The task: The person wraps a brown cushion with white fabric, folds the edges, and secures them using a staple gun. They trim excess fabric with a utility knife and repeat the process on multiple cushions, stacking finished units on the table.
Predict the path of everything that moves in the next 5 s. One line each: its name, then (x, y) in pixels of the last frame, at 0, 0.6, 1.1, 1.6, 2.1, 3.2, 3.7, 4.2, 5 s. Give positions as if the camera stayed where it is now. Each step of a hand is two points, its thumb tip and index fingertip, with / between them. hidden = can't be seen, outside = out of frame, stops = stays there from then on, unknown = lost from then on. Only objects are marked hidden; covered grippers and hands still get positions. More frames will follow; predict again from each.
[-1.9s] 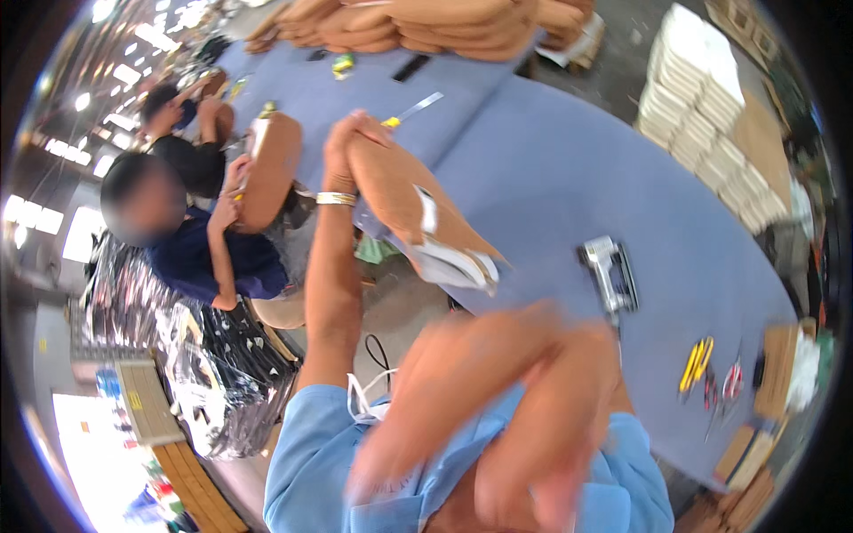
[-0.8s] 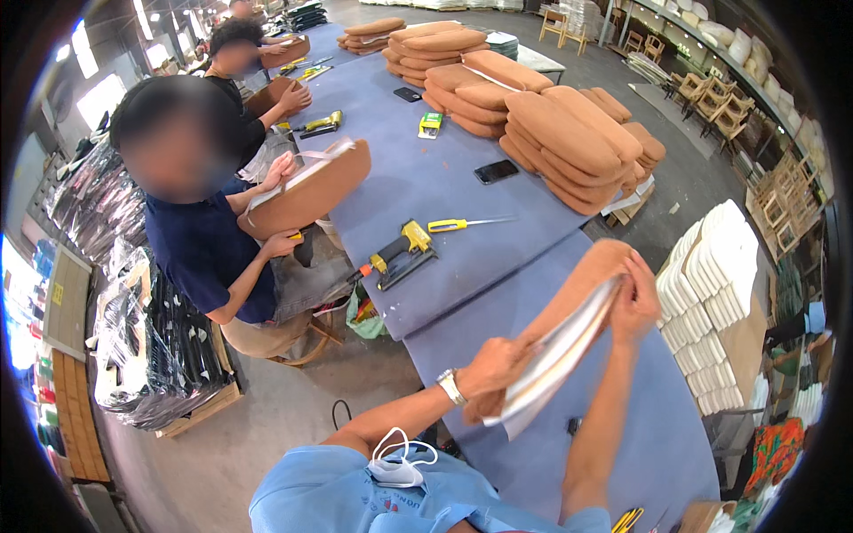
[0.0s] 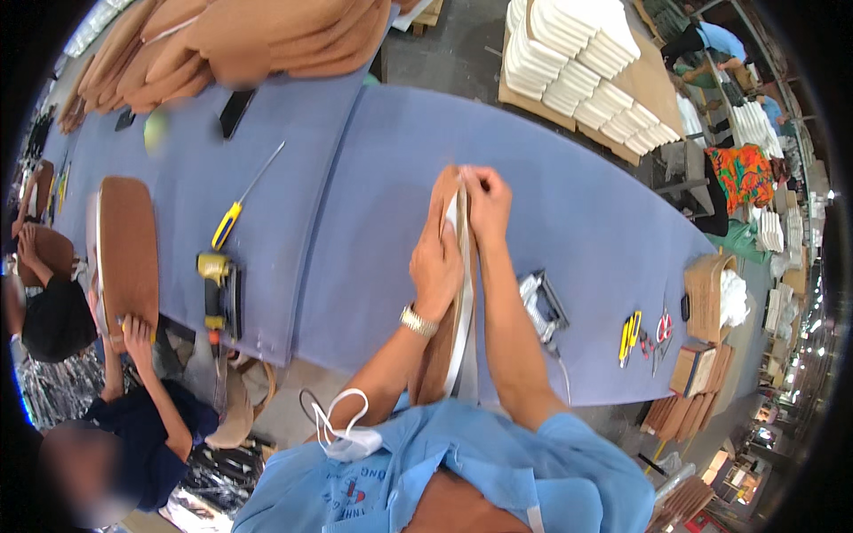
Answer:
brown cushion with white lining: (456, 300) (443, 255) (436, 234) (455, 239) (464, 247) (460, 247) (450, 243) stops
silver pneumatic staple gun: (542, 306) (542, 306) (542, 306) (542, 306) (538, 293) (538, 235) (531, 224) (529, 239) (531, 255)
left hand: (446, 221)/(438, 196) (415, 178)/(436, 170) (428, 153)/(456, 162) (453, 175)/(463, 166) (467, 189)/(469, 161) (476, 213)/(472, 158) (471, 214)/(470, 155) (469, 213)/(473, 159) (482, 167)/(477, 196)
right hand: (464, 169)/(462, 174) (459, 176)/(455, 183) (456, 173)/(453, 182) (473, 195)/(469, 206) (518, 288)/(527, 269) (527, 245)/(495, 175) (521, 221)/(480, 170) (513, 231)/(481, 174) (514, 229)/(486, 181)

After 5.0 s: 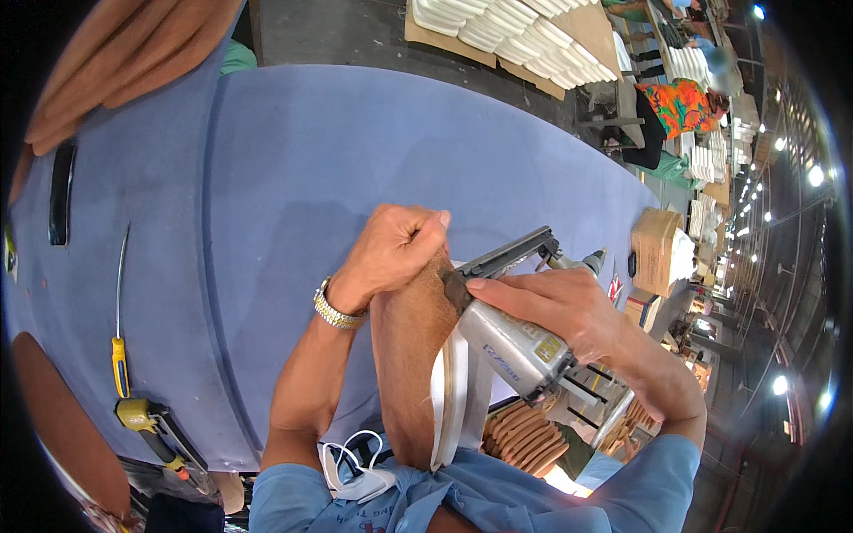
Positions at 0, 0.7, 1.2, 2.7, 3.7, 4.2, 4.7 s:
brown cushion with white lining: (421, 353) (425, 342) (419, 344) (400, 350) (508, 512) (468, 520) (465, 528)
silver pneumatic staple gun: (517, 326) (504, 296) (499, 291) (520, 295) (531, 327) stops
left hand: (445, 216)/(436, 252) (456, 201)/(437, 242) (465, 186)/(438, 238) (412, 216)/(368, 195) (526, 522)/outside outside outside
right hand: (514, 337)/(476, 282) (501, 350)/(464, 255) (505, 378)/(461, 247) (508, 311)/(516, 287) outside/(496, 508) (541, 522)/(475, 500) unknown

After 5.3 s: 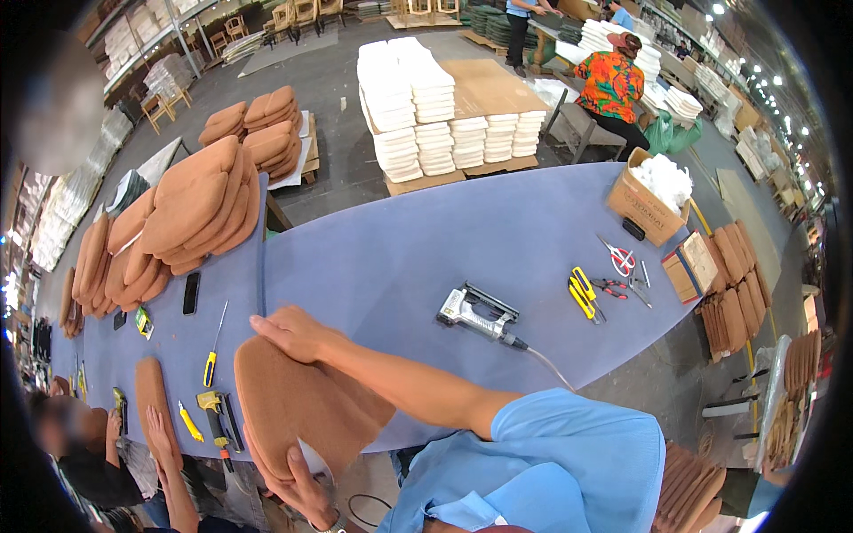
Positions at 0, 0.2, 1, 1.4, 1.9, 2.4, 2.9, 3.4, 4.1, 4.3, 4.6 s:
brown cushion with white lining: (307, 404) (311, 424) (296, 378) (275, 408) (296, 443) (305, 421) (368, 327) (378, 331) (383, 333) stops
left hand: (293, 446)/(249, 425) (334, 487)/(277, 456) (291, 395)/(233, 359) (206, 423)/(195, 401) (255, 502)/(250, 491) (297, 486)/(296, 473) (361, 403)/(372, 389) (372, 409)/(381, 399) stops
right hand: (252, 322)/(274, 343) (269, 347)/(277, 361) (244, 307)/(232, 308) (342, 376)/(338, 370) (352, 389)/(341, 379) (323, 476)/(321, 472) (391, 408)/(388, 405) (374, 396)/(376, 390) (385, 404)/(387, 397) stops

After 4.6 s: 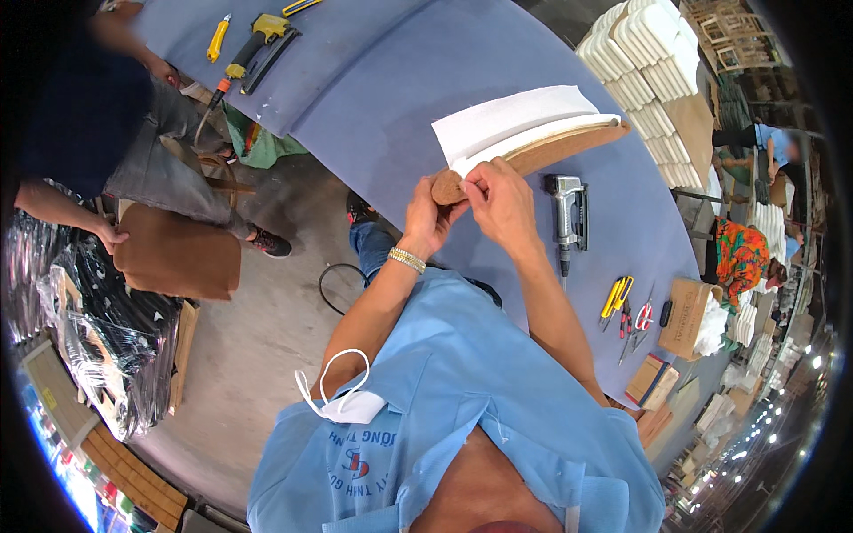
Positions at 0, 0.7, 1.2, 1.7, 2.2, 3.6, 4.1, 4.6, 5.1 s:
brown cushion with white lining: (529, 137) (525, 132) (515, 122) (522, 134) (527, 137) (530, 154) (530, 145) (532, 143) (536, 151)
left hand: (430, 173)/(448, 173) (453, 200)/(451, 164) (440, 189)/(446, 152) (434, 191)/(431, 151) (448, 195)/(442, 169) (464, 221)/(454, 183) (444, 203)/(447, 170) (438, 193)/(439, 162) (452, 200)/(452, 168)
right hand: (463, 186)/(474, 185) (463, 182)/(471, 180) (453, 170)/(460, 174) (451, 186)/(456, 194) (454, 194)/(458, 202) (481, 183)/(472, 211) (455, 186)/(466, 211) (454, 197)/(456, 198) (557, 229)/(579, 211)

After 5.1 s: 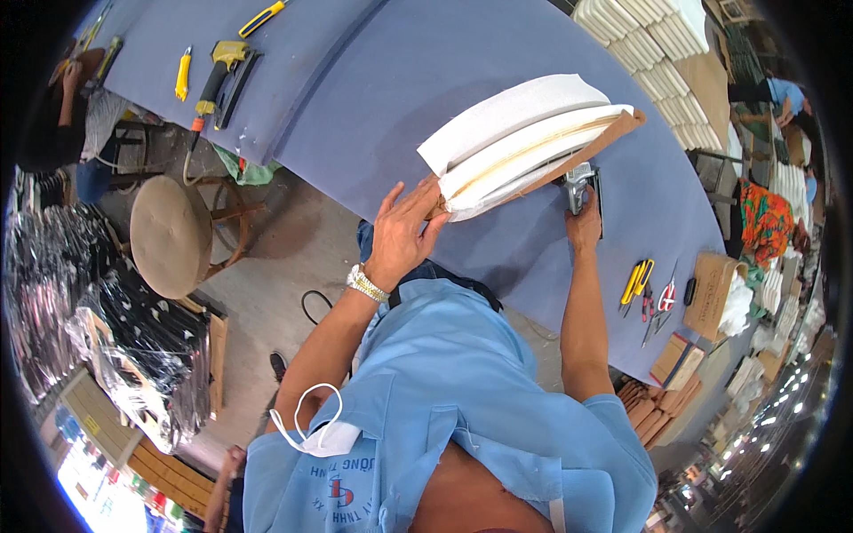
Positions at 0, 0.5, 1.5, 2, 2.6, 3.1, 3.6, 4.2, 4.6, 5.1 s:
brown cushion with white lining: (530, 147) (522, 153) (528, 155) (523, 156) (528, 136) (527, 150) (512, 166) (504, 208) (509, 214) (503, 222)
silver pneumatic staple gun: (582, 191) (534, 276) (478, 258) (474, 256) (589, 240) (601, 268) stops
left hand: (444, 213)/(439, 180) (448, 224)/(447, 189) (439, 234)/(445, 194) (431, 235)/(439, 190) (446, 214)/(433, 179) (452, 235)/(446, 192) (430, 258)/(423, 223) unknown
right hand: (570, 211)/(591, 190) (508, 283)/(526, 247) (467, 278)/(477, 245) (461, 277)/(471, 247) (577, 254)/(593, 238) (602, 123)/(613, 127) (607, 160)/(599, 168) (604, 207)/(624, 190) (610, 204)/(623, 184) (600, 209)/(604, 201)

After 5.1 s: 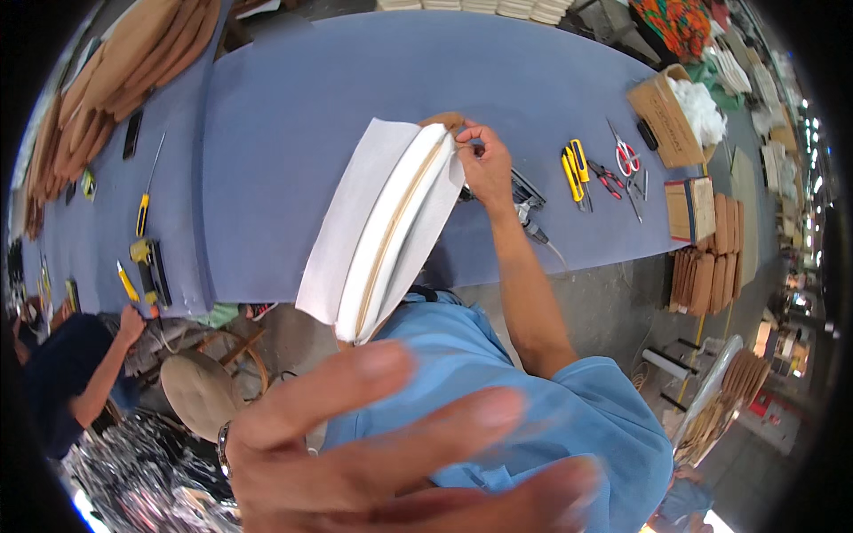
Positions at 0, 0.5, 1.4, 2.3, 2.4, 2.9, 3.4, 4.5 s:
brown cushion with white lining: (386, 227) (392, 226) (395, 220) (393, 216) (393, 216) (389, 219) (389, 221) (357, 203)
left hand: (456, 485)/(497, 452) (432, 145)/(436, 111) (427, 143)/(436, 122) (427, 136)/(435, 122) (427, 136)/(435, 121) (428, 139)/(433, 125) (440, 173)/(444, 119) (444, 153)/(448, 122)
right hand: (465, 146)/(463, 136) (453, 138)/(450, 125) (456, 144)/(456, 135) (460, 138)/(461, 132) (459, 139)/(460, 133) (450, 143)/(447, 137) (459, 145)/(463, 140) (455, 142)/(457, 144)

